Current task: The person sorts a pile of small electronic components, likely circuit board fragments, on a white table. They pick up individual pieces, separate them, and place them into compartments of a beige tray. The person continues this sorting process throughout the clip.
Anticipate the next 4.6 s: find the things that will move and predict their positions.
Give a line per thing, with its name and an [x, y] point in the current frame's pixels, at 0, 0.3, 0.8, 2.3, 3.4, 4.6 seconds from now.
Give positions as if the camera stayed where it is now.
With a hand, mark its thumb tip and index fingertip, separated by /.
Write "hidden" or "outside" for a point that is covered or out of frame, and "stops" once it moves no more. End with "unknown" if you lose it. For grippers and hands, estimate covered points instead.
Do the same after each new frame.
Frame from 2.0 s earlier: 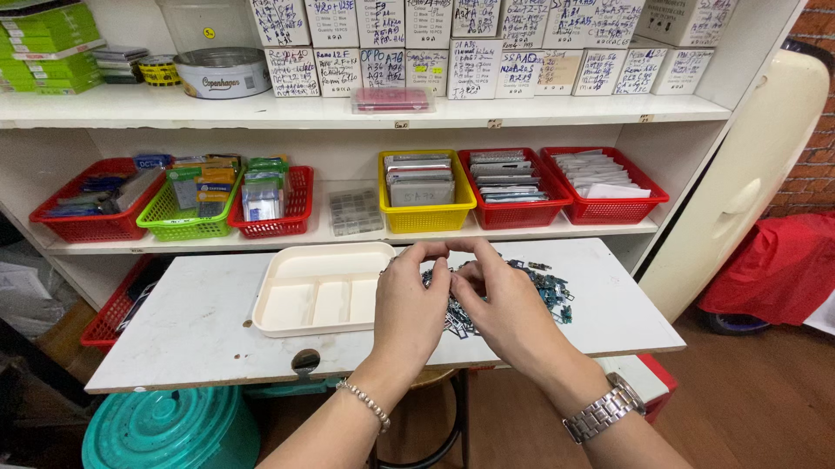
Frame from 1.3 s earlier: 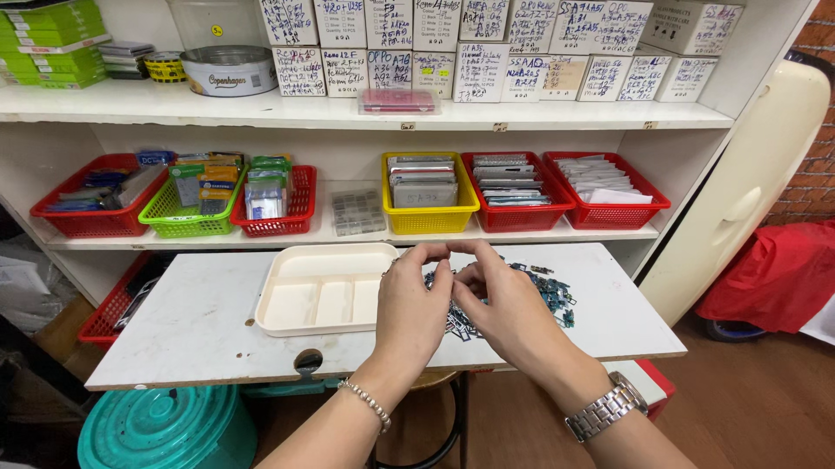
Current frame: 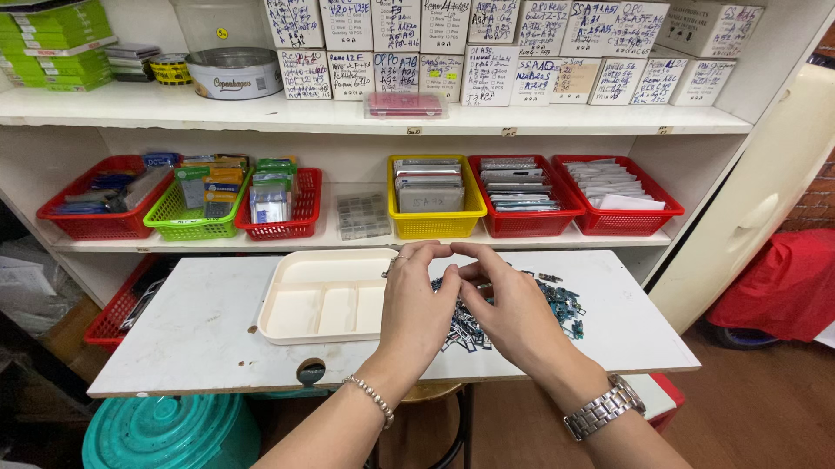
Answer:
small teal circuit board: hidden hidden hidden hidden [454, 289] [387, 278]
left hand: [451, 268]/[447, 255] [465, 266]/[461, 251] [496, 254]/[493, 233] [507, 300]/[498, 296] [451, 279]/[448, 278] [384, 281]/[389, 278]
right hand: [460, 283]/[453, 248] [474, 282]/[467, 242] [503, 267]/[498, 223] [515, 298]/[515, 277] [469, 271]/[467, 276] [389, 268]/[389, 268]

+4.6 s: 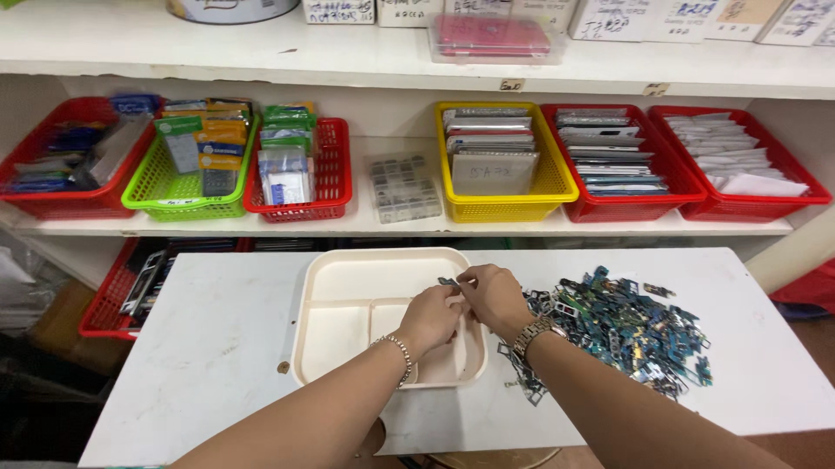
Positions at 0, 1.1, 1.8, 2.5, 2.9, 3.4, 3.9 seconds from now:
thin silver strip: hidden hidden [526, 320] [400, 317] [396, 310] stops
left hand: [461, 306]/[462, 296] [535, 325]/[536, 341] [540, 328]/[542, 339] [382, 311]/[389, 320] [392, 336]/[404, 320] [448, 316]/[449, 323] [534, 337]/[530, 329]
right hand: [465, 286]/[462, 281] [583, 361]/[574, 355] [558, 312]/[547, 317] [417, 331]/[424, 332] [405, 319]/[405, 328] [463, 319]/[460, 325] [584, 345]/[581, 340]

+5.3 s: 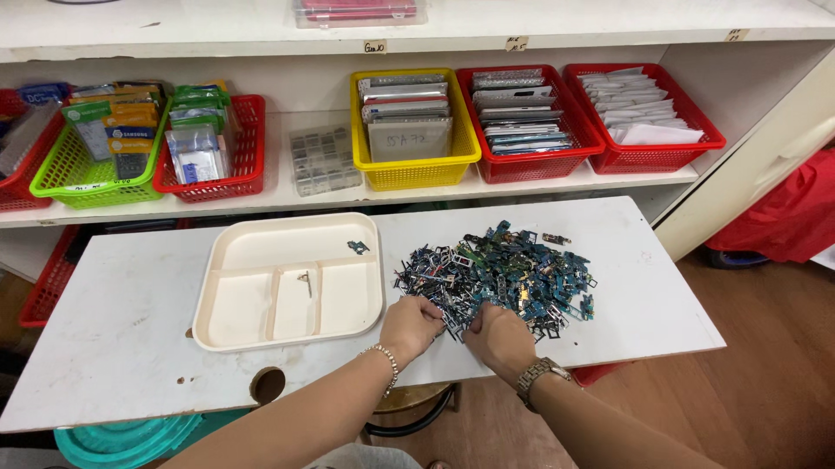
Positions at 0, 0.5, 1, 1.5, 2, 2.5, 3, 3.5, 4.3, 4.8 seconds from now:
dark blue SIM tray: hidden hidden [459, 337] [457, 335] [460, 325] [417, 312] [327, 289] [332, 286] stops
left hand: [441, 325]/[439, 319] [441, 315]/[440, 318] [452, 330]/[452, 331] [452, 335]/[458, 338] [457, 323]/[458, 319] [411, 305]/[411, 301] [318, 298]/[327, 302] [324, 289]/[333, 295] [485, 286]/[491, 290] [489, 286]/[494, 286]
right hand: [466, 335]/[478, 329] [459, 340]/[483, 339] [465, 334]/[482, 350] [458, 339]/[469, 348] [463, 321]/[465, 330] [424, 300]/[423, 303] [329, 291]/[335, 288] [339, 286]/[339, 287] [514, 297]/[521, 294] [497, 298]/[519, 304]

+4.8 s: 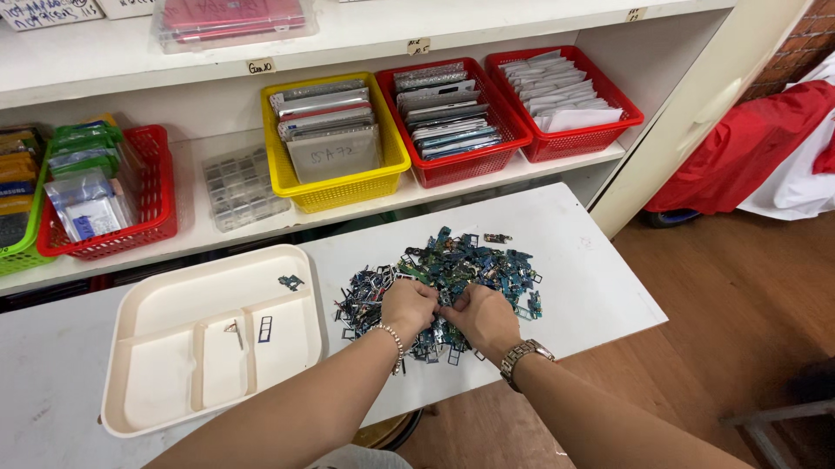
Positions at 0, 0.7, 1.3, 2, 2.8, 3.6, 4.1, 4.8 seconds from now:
black camera lens cover: hidden [437, 285] [327, 313] [215, 335] [210, 341] stops
left hand: [433, 299]/[438, 297] [427, 288]/[434, 284] [295, 323]/[300, 323] [187, 350]/[192, 354] [279, 308]/[288, 310] [440, 290]/[440, 285] [424, 283]/[423, 277] [385, 306]/[361, 281]
right hand: [441, 313]/[465, 315] [445, 297]/[448, 289] [322, 328]/[324, 326] [199, 355]/[207, 338] [295, 313]/[306, 307] [458, 282]/[472, 277] [475, 274]/[477, 266] [426, 307]/[430, 273]

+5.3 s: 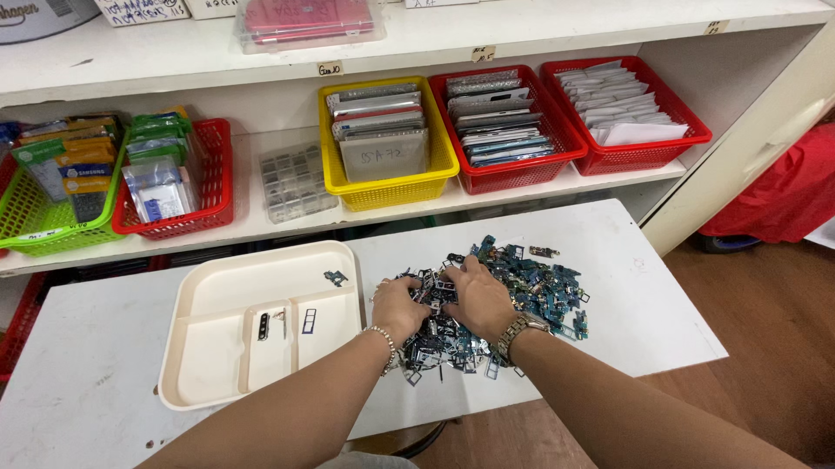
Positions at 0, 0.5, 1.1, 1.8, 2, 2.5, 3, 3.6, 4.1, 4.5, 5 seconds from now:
left hand: [429, 312]/[418, 287] [417, 315]/[418, 291] [426, 297]/[431, 294] [445, 304]/[447, 300] [438, 298]/[440, 300] [430, 285]/[439, 297] [441, 292]/[444, 307] [452, 266]/[447, 273] [453, 282]/[445, 287] [451, 289]/[435, 292] [456, 281]/[459, 283]
right hand: [449, 314]/[448, 280] [448, 325]/[443, 289] [450, 321]/[443, 286] [466, 298]/[459, 294] [469, 293]/[463, 294] [453, 285]/[446, 280] [456, 296]/[456, 302] [480, 276]/[472, 285] [486, 277]/[478, 285] [487, 281]/[482, 291] [475, 278]/[466, 285]

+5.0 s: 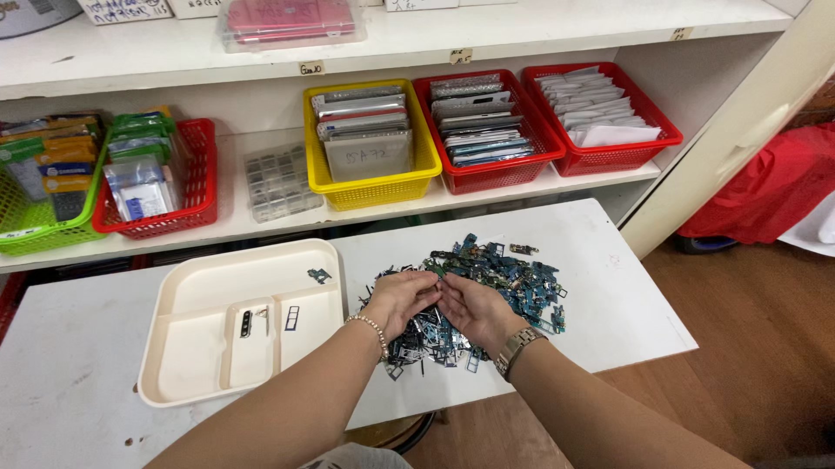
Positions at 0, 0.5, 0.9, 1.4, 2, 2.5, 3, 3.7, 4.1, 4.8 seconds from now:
thin black strip: [438, 283] [369, 292] [278, 306] [256, 320] [267, 321] [267, 321] [267, 321] [267, 321] hidden hidden
small shiny metal piece: hidden hidden hidden hidden hidden hidden [416, 299] [407, 285] [305, 329] hidden
left hand: [433, 277]/[435, 279] [363, 284]/[365, 286] [283, 312]/[283, 316] [242, 323]/[236, 323] [318, 301]/[317, 301] [402, 303]/[400, 306] [407, 299]/[408, 301] [396, 284]/[401, 288] [285, 321]/[292, 325] [287, 327]/[289, 331]
right hand: [450, 274]/[442, 280] [366, 299]/[368, 298] [278, 326]/[282, 329] [245, 325]/[248, 317] [337, 297]/[345, 297] [415, 307]/[420, 304] [422, 300]/[429, 301] [422, 281]/[415, 288] [315, 326]/[320, 327] [292, 345]/[301, 343]

